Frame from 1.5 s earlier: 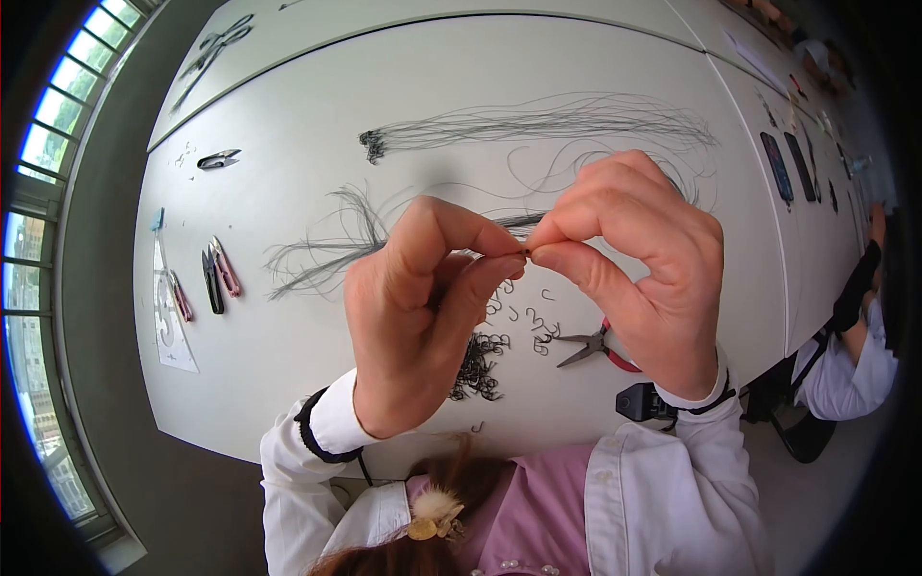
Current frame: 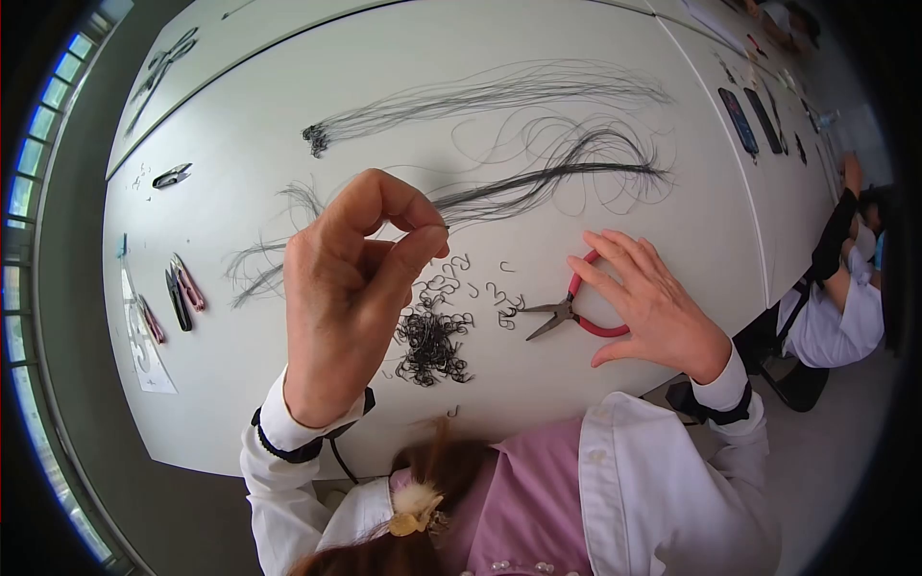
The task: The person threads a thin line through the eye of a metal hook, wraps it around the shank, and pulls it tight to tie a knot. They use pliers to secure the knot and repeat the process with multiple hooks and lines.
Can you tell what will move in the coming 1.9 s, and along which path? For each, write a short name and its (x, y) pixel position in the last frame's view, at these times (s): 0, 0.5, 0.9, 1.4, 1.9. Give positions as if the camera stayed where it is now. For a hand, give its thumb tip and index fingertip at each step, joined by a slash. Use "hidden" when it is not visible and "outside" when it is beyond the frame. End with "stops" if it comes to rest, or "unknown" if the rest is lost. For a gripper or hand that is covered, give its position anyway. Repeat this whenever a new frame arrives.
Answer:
red-handled needle-nose pliers: (565, 311) (648, 291) (566, 229) stops
small metal hook with thin line: (445, 230) (456, 254) (452, 250) (457, 250) (462, 253)
left hand: (431, 233)/(422, 233) (445, 245)/(425, 249) (450, 250)/(421, 252) (455, 251)/(426, 253) (456, 255)/(432, 258)
right hand: (600, 351)/(579, 264) (644, 291)/(637, 263) (611, 211)/(594, 173) (606, 206)/(596, 183) (619, 204)/(604, 194)

